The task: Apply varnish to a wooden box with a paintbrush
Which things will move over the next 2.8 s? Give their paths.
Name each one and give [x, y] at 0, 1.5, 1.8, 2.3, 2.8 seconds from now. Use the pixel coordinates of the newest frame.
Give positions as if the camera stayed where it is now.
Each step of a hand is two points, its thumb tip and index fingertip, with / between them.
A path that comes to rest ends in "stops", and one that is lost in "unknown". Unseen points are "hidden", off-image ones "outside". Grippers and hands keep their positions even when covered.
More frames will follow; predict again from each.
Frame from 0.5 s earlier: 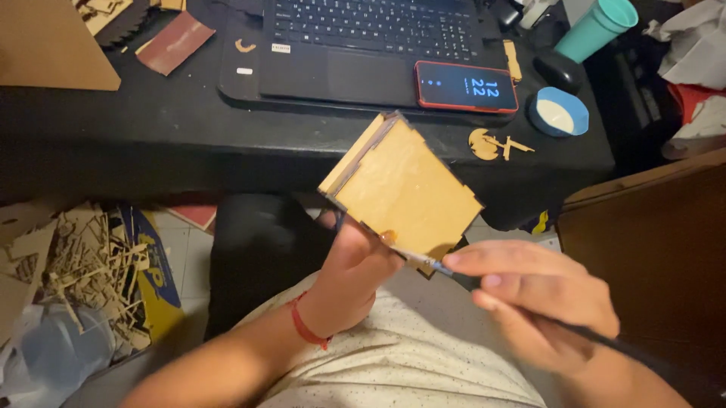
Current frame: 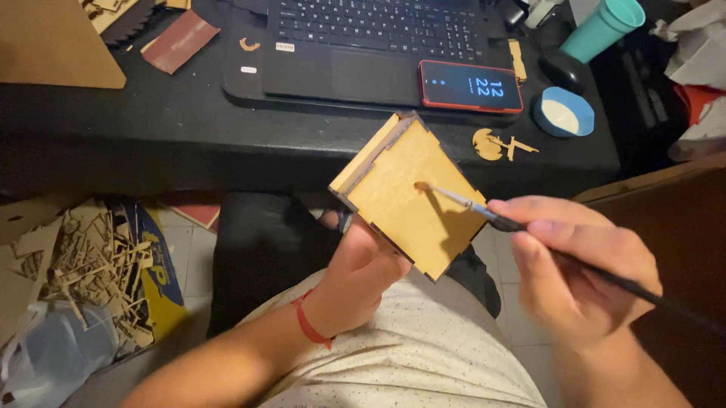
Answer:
small wooden box: [410, 195] [395, 219] [393, 229] [390, 244] [386, 244]
black-handled paintbrush: [556, 248] [578, 260] [564, 277] [573, 345] [566, 341]
left hand: [409, 253]/[422, 192] [319, 217]/[387, 165] [323, 166]/[422, 151] [318, 172]/[425, 163] [317, 173]/[422, 167]
right hand: [511, 245]/[531, 235] [517, 252]/[524, 241] [529, 268]/[513, 241] [550, 345]/[540, 327] [534, 348]/[520, 325]

